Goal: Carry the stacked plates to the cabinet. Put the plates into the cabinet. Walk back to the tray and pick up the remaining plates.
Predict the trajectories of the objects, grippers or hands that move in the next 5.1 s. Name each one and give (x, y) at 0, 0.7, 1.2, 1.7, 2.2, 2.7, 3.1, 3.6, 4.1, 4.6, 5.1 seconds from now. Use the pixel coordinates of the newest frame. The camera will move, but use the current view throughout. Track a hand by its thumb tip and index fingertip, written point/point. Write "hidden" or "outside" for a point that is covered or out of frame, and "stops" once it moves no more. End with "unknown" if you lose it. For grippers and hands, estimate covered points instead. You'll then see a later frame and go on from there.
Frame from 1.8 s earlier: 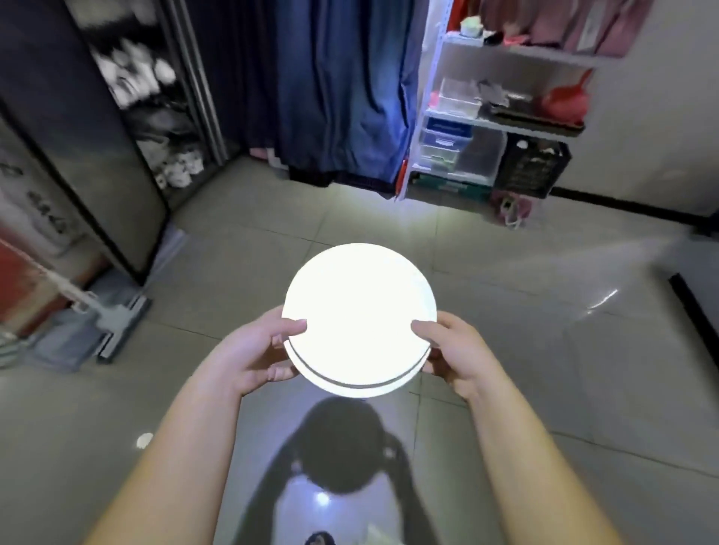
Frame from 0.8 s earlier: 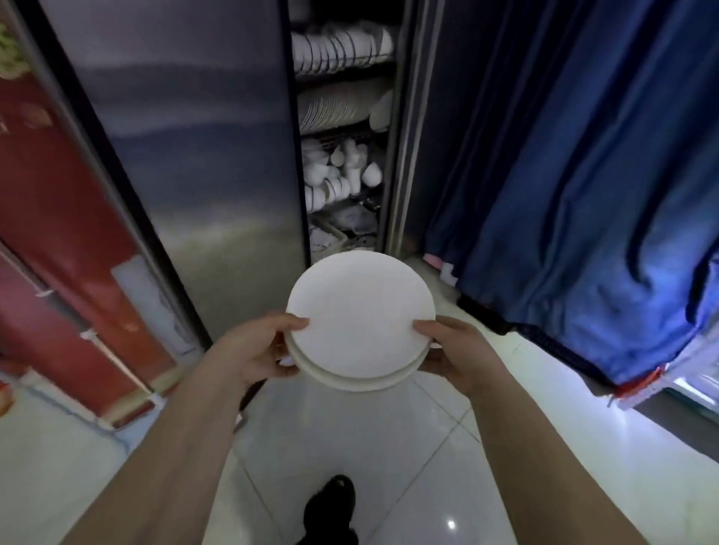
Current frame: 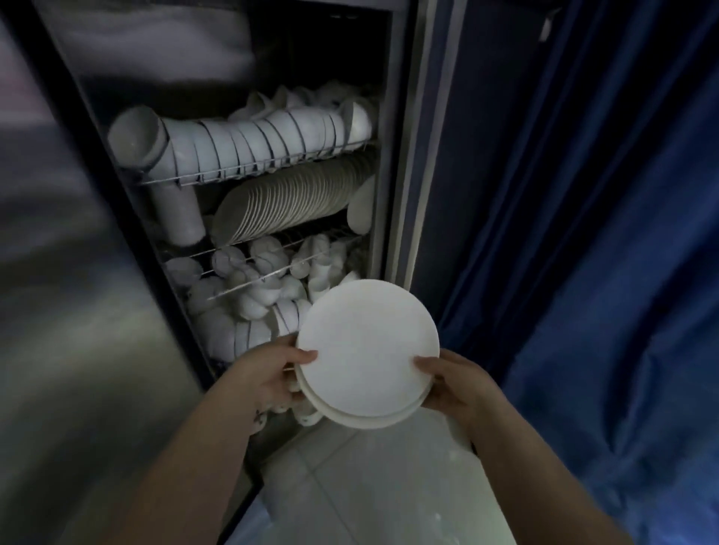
stack of white plates: (367, 353) (333, 204) (337, 213) (335, 218) (332, 218) (335, 212) (335, 212) hidden hidden hidden hidden
left hand: (320, 359)/(321, 336) (308, 211)/(312, 211) (316, 217)/(324, 213) (314, 221)/(317, 222) (306, 231)/(304, 228) (308, 222)/(306, 223) (291, 299)/(285, 299) outside unknown
right hand: (412, 365)/(412, 349) (351, 199)/(356, 193) (349, 214)/(364, 202) (342, 225)/(364, 203) (336, 233)/(358, 204) (336, 218)/(331, 211) (320, 289)/(307, 284) outside unknown

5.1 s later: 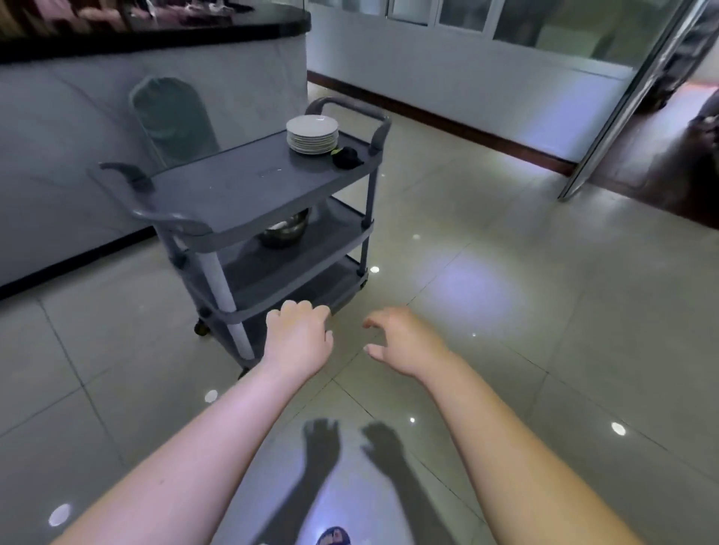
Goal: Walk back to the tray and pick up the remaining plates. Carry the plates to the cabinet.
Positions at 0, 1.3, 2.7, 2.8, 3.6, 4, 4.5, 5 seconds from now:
stack of white plates: (312, 130) (312, 130) (318, 128) (318, 128) (274, 132) (260, 208) (245, 462) hidden
left hand: (329, 325)/(323, 315) (301, 126)/(294, 129) (303, 128)/(301, 131) (302, 129)/(300, 132) (271, 145)/(271, 144) (281, 219)/(275, 223) (311, 468)/(289, 507) unknown
right hand: (365, 344)/(363, 321) (334, 116)/(330, 111) (334, 128)/(334, 131) (335, 128)/(334, 130) (284, 120)/(277, 118) (252, 186)/(236, 190) (210, 414)/(205, 436) unknown

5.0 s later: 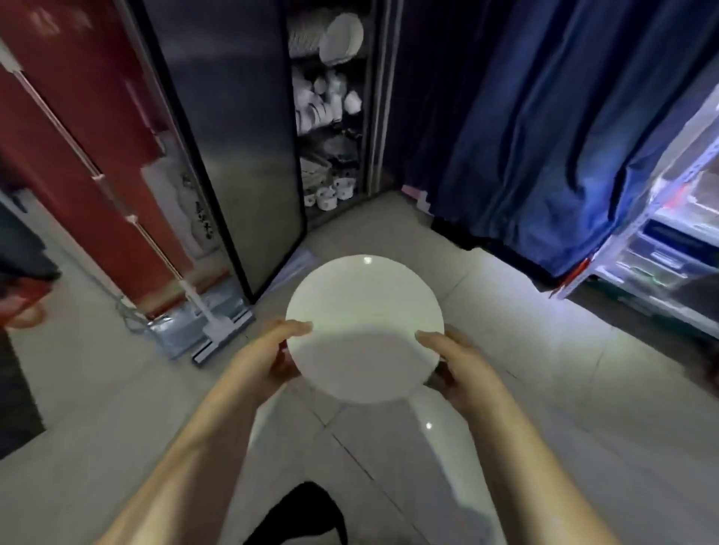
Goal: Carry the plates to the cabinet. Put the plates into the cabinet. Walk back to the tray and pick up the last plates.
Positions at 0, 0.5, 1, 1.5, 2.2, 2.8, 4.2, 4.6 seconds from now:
stack of white plates: (365, 328) (372, 132) (378, 59) (354, 21) (335, 27) (332, 31) hidden hidden
left hand: (314, 325)/(309, 327) (340, 139)/(338, 145) (355, 67)/(354, 74) (333, 29)/(334, 35) (317, 45)/(319, 52) (315, 50)/(315, 54) (347, 126)/(339, 127) (372, 217)/(367, 229)
right hand: (416, 337)/(416, 329) (402, 144)/(403, 146) (398, 69)/(399, 71) (367, 27)/(372, 26) (340, 23)/(349, 16) (337, 30)/(348, 26) (342, 112)/(332, 112) (350, 202)/(344, 212)

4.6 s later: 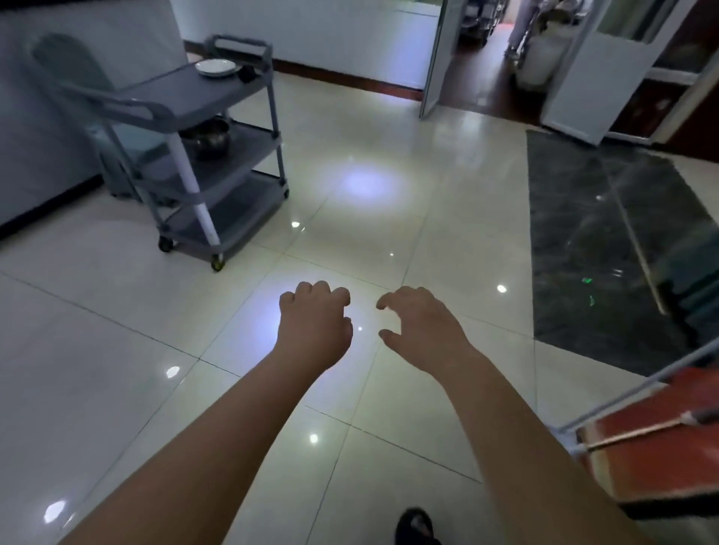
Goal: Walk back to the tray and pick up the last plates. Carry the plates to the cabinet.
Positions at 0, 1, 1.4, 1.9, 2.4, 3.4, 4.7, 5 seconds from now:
small stack of white plates: (216, 67) (216, 67) (216, 67) (216, 67) (216, 65) (206, 68) (284, 163) (306, 228)
left hand: (344, 309)/(344, 293) (296, 105)/(291, 102) (280, 59)/(275, 58) (249, 53)/(244, 53) (212, 61)/(206, 61) (208, 61)/(207, 65) (332, 149)/(329, 165) (375, 204)/(370, 226)
right hand: (382, 325)/(378, 298) (312, 110)/(309, 105) (296, 65)/(293, 63) (263, 50)/(258, 47) (233, 56)/(232, 55) (212, 44)/(207, 43) (242, 139)/(242, 152) (239, 197)/(235, 233)

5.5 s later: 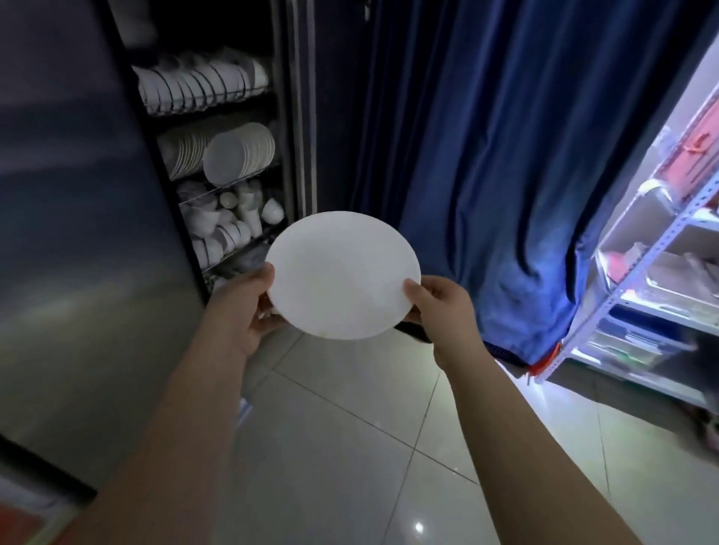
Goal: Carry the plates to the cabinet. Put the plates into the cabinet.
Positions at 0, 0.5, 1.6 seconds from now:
small stack of white plates: (343, 274) (282, 168) (224, 146)
left hand: (273, 265)/(280, 268) (241, 180)/(242, 182) (204, 174)/(201, 177)
right hand: (408, 283)/(402, 289) (318, 178)/(316, 179) (233, 155)/(239, 147)

